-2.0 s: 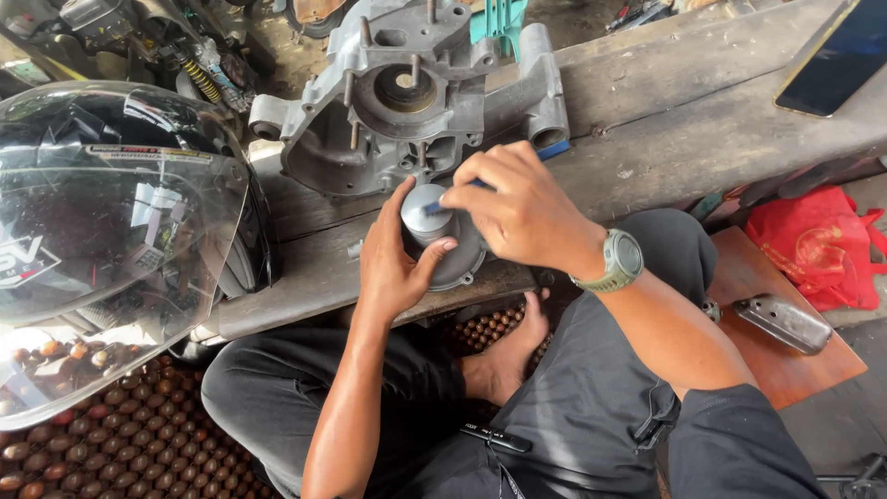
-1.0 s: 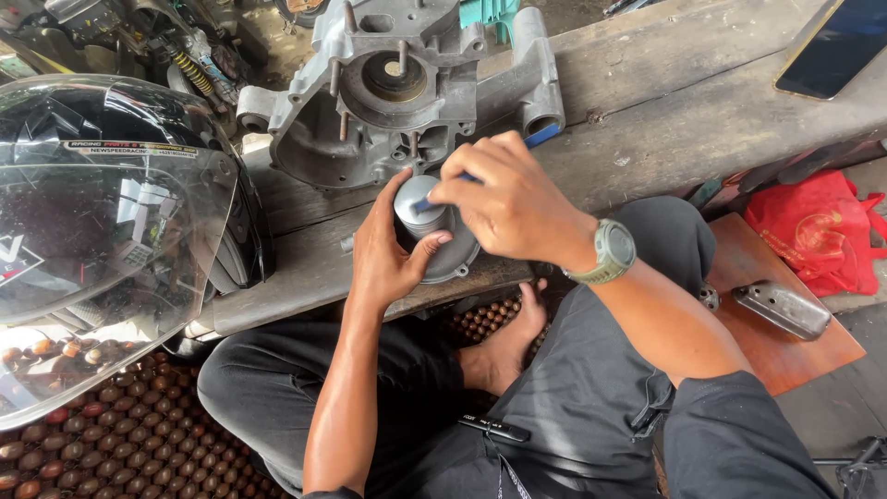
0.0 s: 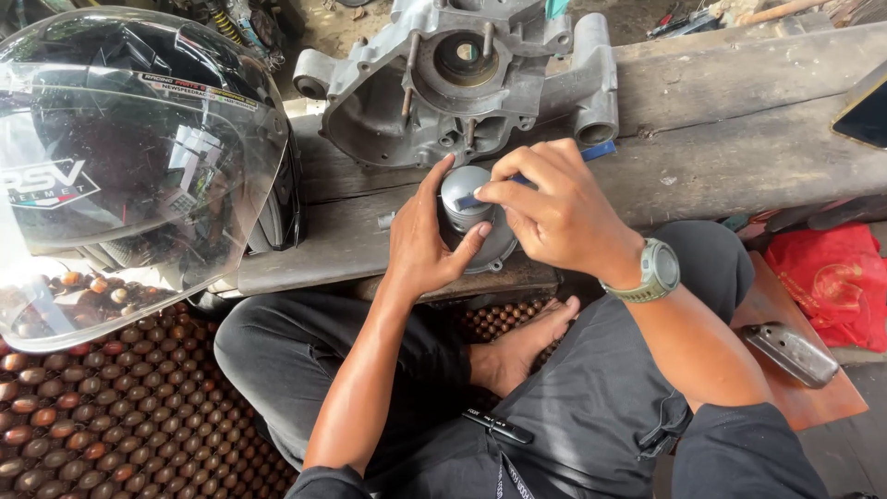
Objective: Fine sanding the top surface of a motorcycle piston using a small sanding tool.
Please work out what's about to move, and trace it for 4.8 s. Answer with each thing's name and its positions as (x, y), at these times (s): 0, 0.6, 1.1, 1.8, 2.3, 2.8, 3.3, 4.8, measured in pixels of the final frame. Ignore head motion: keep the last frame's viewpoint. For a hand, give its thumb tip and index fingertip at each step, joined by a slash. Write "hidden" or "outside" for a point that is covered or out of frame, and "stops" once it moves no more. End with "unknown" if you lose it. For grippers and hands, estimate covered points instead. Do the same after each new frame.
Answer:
blue sanding stick: (531, 176) (551, 163) (530, 179) (531, 182) (538, 170) (552, 163) (536, 179) (545, 162)
right hand: (503, 190)/(483, 201) (519, 174)/(500, 181) (502, 193)/(483, 204) (499, 198)/(484, 211) (507, 187)/(490, 193) (525, 177)/(503, 177) (488, 202)/(481, 196) (506, 185)/(499, 186)

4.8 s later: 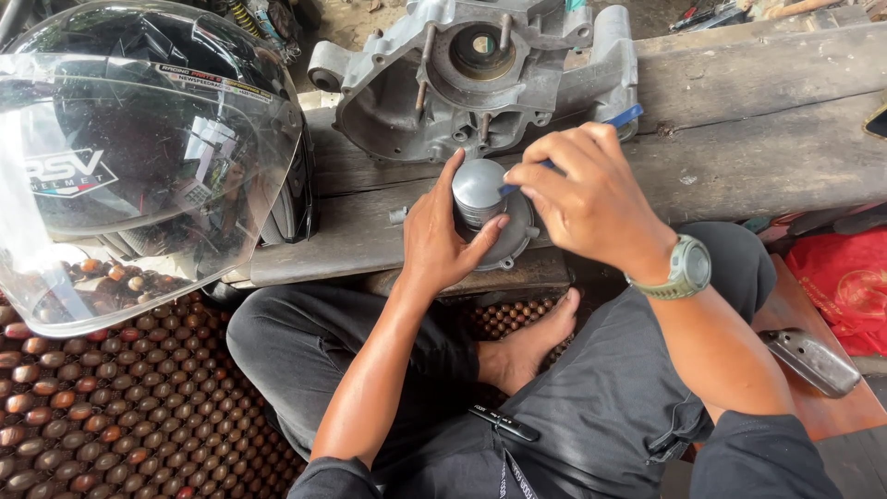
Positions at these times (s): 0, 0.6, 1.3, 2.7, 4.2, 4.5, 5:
blue sanding stick: (561, 158) (551, 160) (540, 168) (558, 155) (567, 148) (560, 152) (571, 145)
right hand: (521, 181)/(514, 182) (511, 189)/(508, 192) (502, 203)/(491, 205) (522, 179)/(506, 181) (538, 162)/(518, 173) (534, 172)/(508, 188) (545, 163)/(517, 174)

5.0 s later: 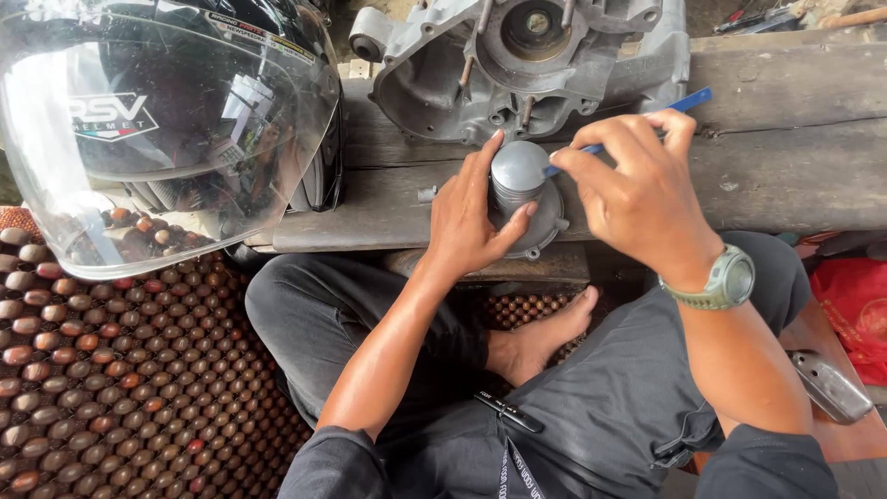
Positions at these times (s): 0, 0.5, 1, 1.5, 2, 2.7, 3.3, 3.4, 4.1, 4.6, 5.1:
blue sanding stick: (619, 137) (596, 153) (601, 148) (621, 135) (608, 144) (625, 134) (597, 154) (610, 142) (593, 156) (607, 153) (610, 159)
right hand: (589, 154)/(559, 163) (556, 178)/(533, 186) (571, 172)/(540, 179) (592, 154)/(560, 159) (578, 169)/(547, 173) (591, 155)/(562, 157) (564, 178)/(536, 185) (578, 167)/(552, 173) (563, 182)/(535, 190) (573, 168)/(546, 173) (563, 177)/(554, 171)

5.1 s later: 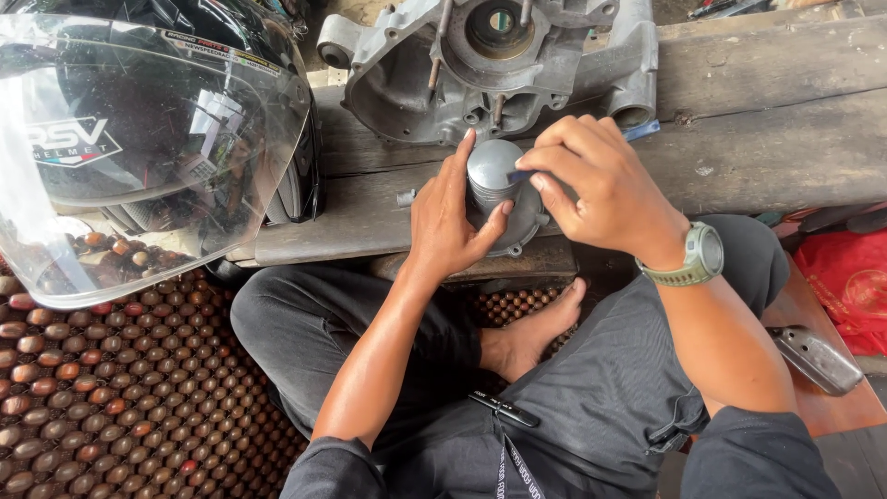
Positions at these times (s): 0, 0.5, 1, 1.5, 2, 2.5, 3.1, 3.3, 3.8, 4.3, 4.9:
blue sanding stick: (579, 152) (583, 152) (572, 155) (570, 160) (578, 154) (585, 148) (590, 155) (589, 151) (583, 159) (586, 156) (596, 143)
left hand: (508, 203)/(468, 134) (503, 202)/(468, 136) (499, 204)/(470, 132) (502, 207)/(477, 132) (512, 209)/(473, 130) (510, 202)/(473, 124) (515, 202)/(480, 125) (518, 201)/(481, 125) (519, 204)/(483, 132) (521, 202)/(481, 130) (527, 200)/(481, 132)
right hand: (535, 173)/(525, 168) (539, 169)/(524, 166) (526, 177)/(514, 176) (523, 180)/(511, 182) (528, 174)/(518, 175) (544, 162)/(525, 165) (547, 169)/(531, 173) (550, 163)/(531, 164) (539, 172)/(525, 178) (546, 170)/(525, 168) (558, 155)/(540, 156)

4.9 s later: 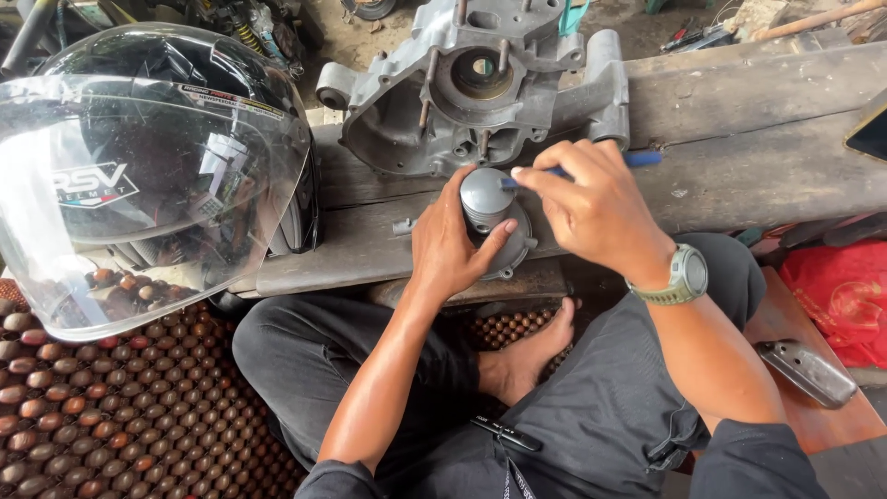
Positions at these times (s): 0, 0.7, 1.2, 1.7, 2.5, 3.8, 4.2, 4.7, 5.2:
blue sanding stick: (575, 171) (579, 173) (553, 191) (568, 175) (571, 168) (569, 169) (569, 169) (559, 180) (546, 192)
right hand: (542, 183)/(525, 184) (543, 183)/(521, 184) (517, 201)/(495, 203) (528, 186)/(508, 192) (539, 174)/(507, 180) (540, 168)/(508, 175) (546, 171)/(508, 171) (520, 182)/(494, 184) (506, 198)/(481, 199)

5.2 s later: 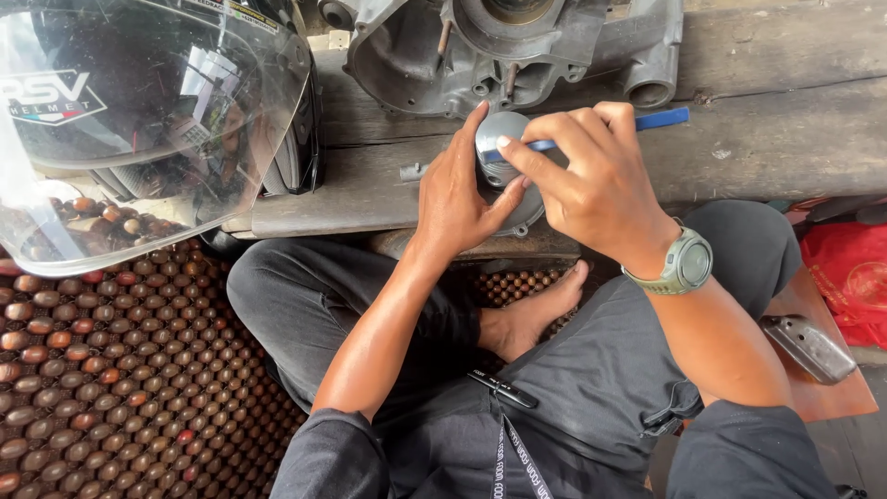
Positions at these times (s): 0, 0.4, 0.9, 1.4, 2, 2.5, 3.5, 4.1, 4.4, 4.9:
blue sanding stick: (581, 139) (582, 137) (581, 133) (606, 117) (605, 117) (585, 131) (612, 113) (593, 130) (615, 110) (612, 114)
right hand: (533, 143)/(503, 143) (533, 141)/(506, 139) (538, 138)/(504, 142) (553, 117)/(527, 116) (560, 116)/(527, 111) (543, 132)/(511, 132) (571, 114)/(535, 111) (538, 128)/(516, 126) (588, 112)/(543, 104) (572, 112)/(537, 106)

